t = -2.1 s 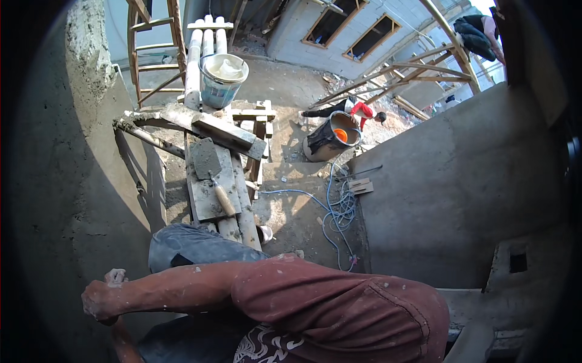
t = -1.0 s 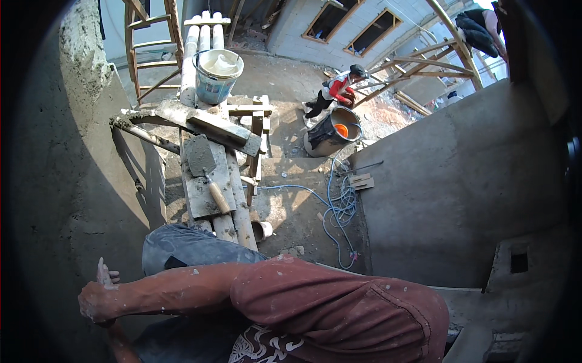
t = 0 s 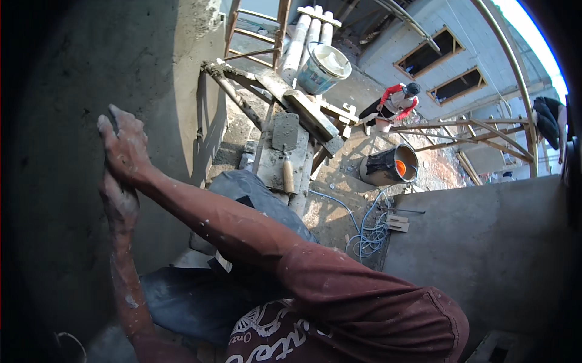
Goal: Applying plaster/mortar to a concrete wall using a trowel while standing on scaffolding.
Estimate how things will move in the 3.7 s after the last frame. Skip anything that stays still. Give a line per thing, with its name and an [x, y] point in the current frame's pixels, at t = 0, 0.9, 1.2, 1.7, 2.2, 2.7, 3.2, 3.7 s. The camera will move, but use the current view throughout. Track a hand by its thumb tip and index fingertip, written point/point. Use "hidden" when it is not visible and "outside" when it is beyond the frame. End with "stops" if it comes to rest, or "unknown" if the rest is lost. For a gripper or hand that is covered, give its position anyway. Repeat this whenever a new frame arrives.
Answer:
left hand: [115, 159]/[111, 132] [142, 96]/[114, 104] [153, 89]/[129, 96] [107, 112]/[88, 123] [117, 105]/[93, 120] [165, 84]/[136, 93] [176, 96]/[159, 105] [178, 110]/[161, 109]
right hand: [105, 119]/[118, 108] [151, 83]/[159, 59] [138, 96]/[145, 68] [100, 139]/[101, 115] [101, 134]/[100, 114] [119, 114]/[117, 96] [134, 112]/[122, 110] [147, 89]/[138, 85]

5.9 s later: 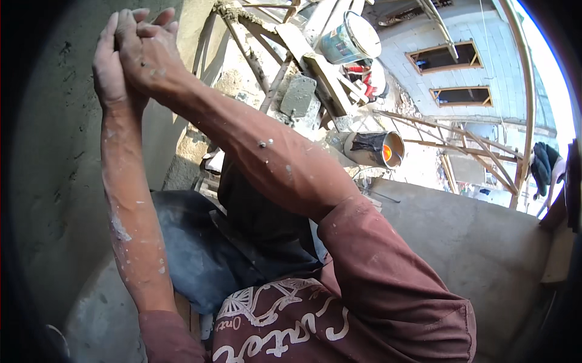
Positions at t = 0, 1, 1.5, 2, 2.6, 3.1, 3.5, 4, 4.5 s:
left hand: [107, 31]/[133, 19] [50, 117]/[75, 96] [62, 91]/[84, 76] [78, 92]/[99, 76] [59, 125]/[87, 105] [56, 140]/[79, 138] [52, 131]/[73, 138] [37, 144]/[58, 146] [32, 165]/[56, 154]
right hand: [115, 33]/[120, 44] [61, 124]/[62, 127] [86, 85]/[83, 91] [93, 65]/[102, 62] [67, 119]/[67, 139] [66, 143]/[76, 142] [54, 136]/[57, 141] [40, 153]/[45, 156] [43, 180]/[49, 180]

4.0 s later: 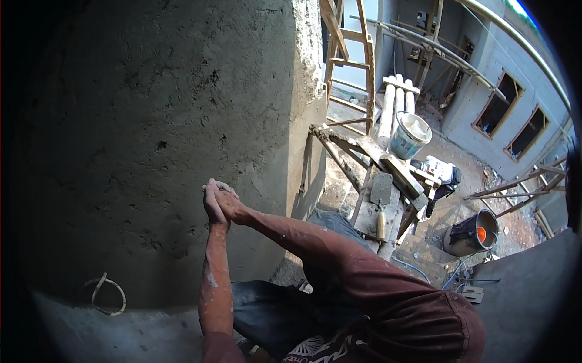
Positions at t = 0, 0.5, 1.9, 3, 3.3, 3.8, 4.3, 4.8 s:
left hand: [211, 177]/[226, 186] [200, 186]/[221, 190] [230, 197]/[230, 198] [250, 220]/[247, 221] [250, 219]/[247, 219] [258, 213]/[255, 214] [250, 217]/[249, 214] [258, 207]/[257, 208]
right hand: [212, 183]/[206, 190] [202, 200]/[203, 205] [298, 135]/[296, 129] [377, 295]/[379, 298] [383, 263]/[380, 271] [289, 144]/[281, 146] [254, 218]/[252, 210] [265, 197]/[266, 195]

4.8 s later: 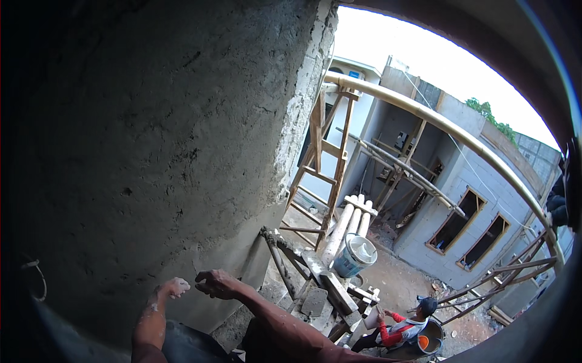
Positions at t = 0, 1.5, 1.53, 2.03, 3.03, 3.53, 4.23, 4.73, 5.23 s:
left hand: [189, 285]/[188, 286] [179, 269]/[175, 261] [178, 267]/[173, 259] [157, 257]/[155, 252] [152, 256]/[151, 255] [155, 258]/[155, 256] [160, 255]/[161, 261] [164, 256]/[164, 259] [167, 258]/[166, 266]

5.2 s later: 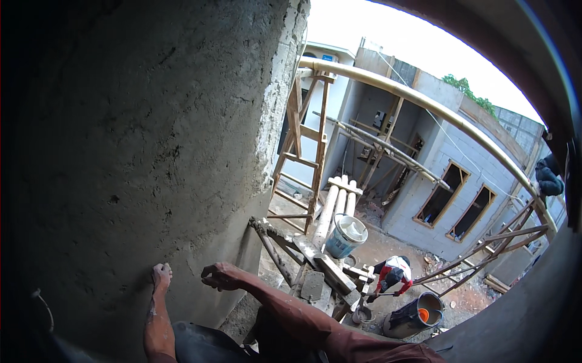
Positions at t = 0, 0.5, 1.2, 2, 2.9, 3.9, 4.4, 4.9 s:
left hand: [164, 261]/[165, 269] [183, 263]/[181, 267] [181, 266]/[181, 263] [181, 267]/[181, 268] [181, 253]/[180, 249] [144, 251]/[123, 230] [135, 257]/[117, 234] [130, 270]/[112, 248]
right hand: [202, 277]/[203, 277] [214, 273]/[216, 277] [213, 272]/[217, 280] [210, 272]/[215, 279] [211, 271]/[212, 271] [193, 287]/[192, 282] [178, 294]/[175, 287] [167, 305]/[164, 298]

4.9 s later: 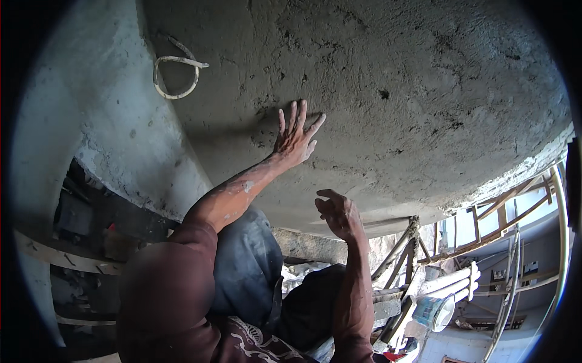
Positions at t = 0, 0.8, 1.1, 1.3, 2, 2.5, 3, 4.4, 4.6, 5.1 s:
left hand: [314, 141]/[324, 113] [288, 127]/[281, 101] [285, 129]/[277, 103] [286, 130]/[279, 104] [313, 134]/[308, 103] [358, 182]/[362, 178] [309, 203]/[313, 198] [318, 195]/[317, 192] [319, 199]/[319, 194] [321, 202]/[320, 199]
right hand: [318, 201]/[320, 193] [310, 191]/[310, 184] [301, 191]/[304, 183] [301, 194]/[302, 185] [357, 326]/[354, 323] [396, 302]/[390, 297] [318, 239]/[325, 238] [341, 242]/[343, 238] [342, 242]/[344, 238] [344, 243]/[347, 240]

